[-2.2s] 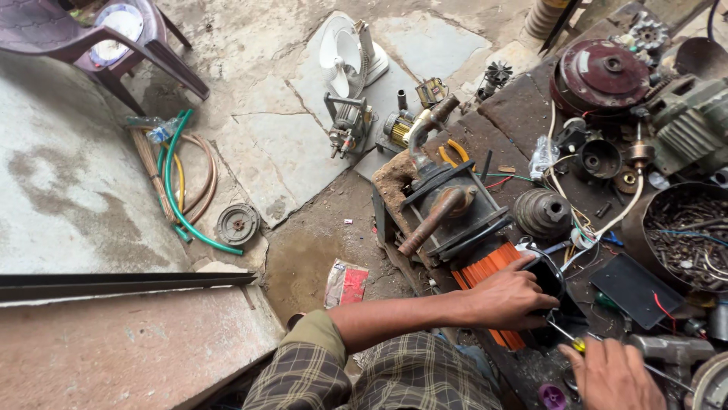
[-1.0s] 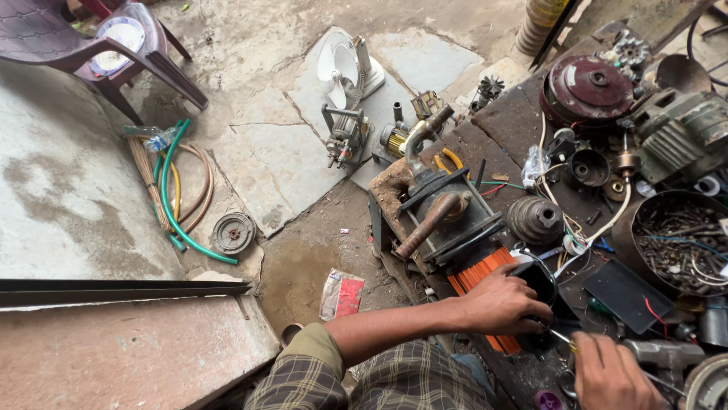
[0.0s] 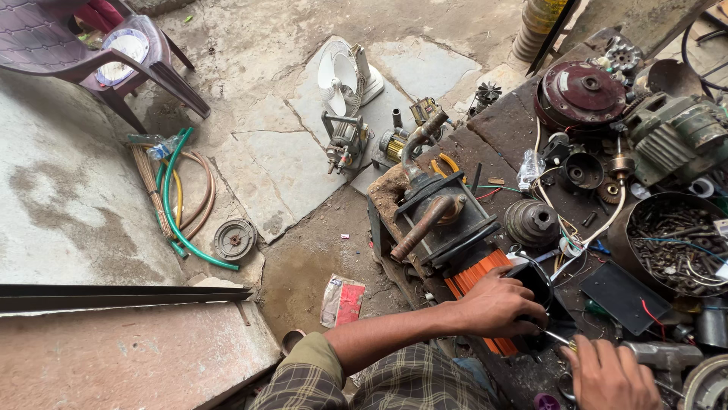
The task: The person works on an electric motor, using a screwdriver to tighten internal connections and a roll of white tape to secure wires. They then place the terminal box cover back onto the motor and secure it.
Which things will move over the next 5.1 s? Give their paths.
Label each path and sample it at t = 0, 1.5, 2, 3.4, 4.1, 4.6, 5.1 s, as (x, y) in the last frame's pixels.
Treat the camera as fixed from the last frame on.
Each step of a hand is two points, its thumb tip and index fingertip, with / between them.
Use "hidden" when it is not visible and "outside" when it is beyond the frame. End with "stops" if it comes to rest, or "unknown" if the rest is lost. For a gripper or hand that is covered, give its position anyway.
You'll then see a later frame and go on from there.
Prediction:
yellow-handled screwdriver: (571, 344) outside (588, 396) (639, 374) stops
white cylindrical capacitor with black lead: hidden (537, 275) (537, 275) (503, 260) (565, 289) (530, 285) (546, 295)
left hand: (535, 335)/(542, 324) (484, 318)/(492, 303) (469, 299)/(485, 285) (518, 316)/(514, 302) (532, 355)/(529, 309) (508, 318)/(497, 268) (519, 305)/(516, 283)
right hand: (569, 357)/(583, 342) (549, 400)/(555, 390) (547, 381)/(552, 370) (497, 265)/(490, 242) (545, 287)/(560, 249) (515, 295)/(518, 254) (554, 292)/(546, 272)

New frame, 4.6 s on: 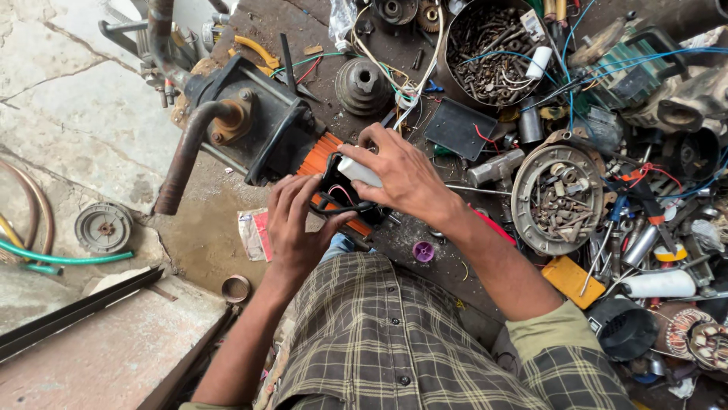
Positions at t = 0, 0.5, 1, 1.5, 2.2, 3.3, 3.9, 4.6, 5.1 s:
black terminal box cover: (461, 128) (461, 128) (461, 128) (461, 128) (461, 128) (362, 192) (356, 189) (440, 148) (428, 190)
left hand: (354, 213)/(319, 175) (356, 198)/(345, 179) (346, 184)/(342, 178) (339, 186)/(342, 178) (337, 198)/(348, 192) (301, 202)/(300, 180) (321, 186)/(315, 169) (352, 168)/(347, 144) (346, 200)/(381, 193)
right hand: (357, 186)/(342, 146) (385, 167)/(372, 151) (378, 194)/(381, 178) (376, 193)/(369, 176) (365, 231)/(369, 198) (386, 185)/(383, 165) (374, 192)/(384, 164) (421, 189)/(447, 123) (416, 236)/(445, 167)

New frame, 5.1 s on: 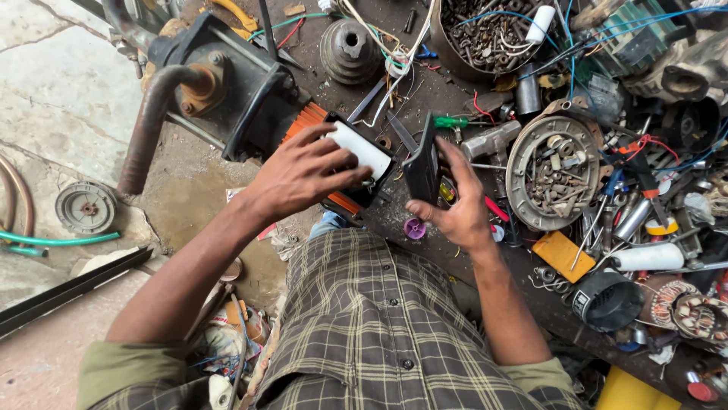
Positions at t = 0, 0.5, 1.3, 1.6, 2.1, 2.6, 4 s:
black terminal box cover: (423, 163) (410, 171) (401, 156) (397, 158) (348, 157) (339, 155) (381, 164)
left hand: (336, 174)/(373, 166) (339, 196)/(341, 187) (343, 187)/(354, 178) (345, 176)/(345, 168) (296, 162)/(288, 138) (289, 167)/(292, 150) (397, 221)/(388, 204)
right hand: (410, 211)/(441, 139) (395, 217)/(426, 145) (384, 198)/(419, 130) (379, 199)/(411, 129) (342, 194)/(355, 135) (332, 190)/(351, 130) (368, 186)/(397, 103)

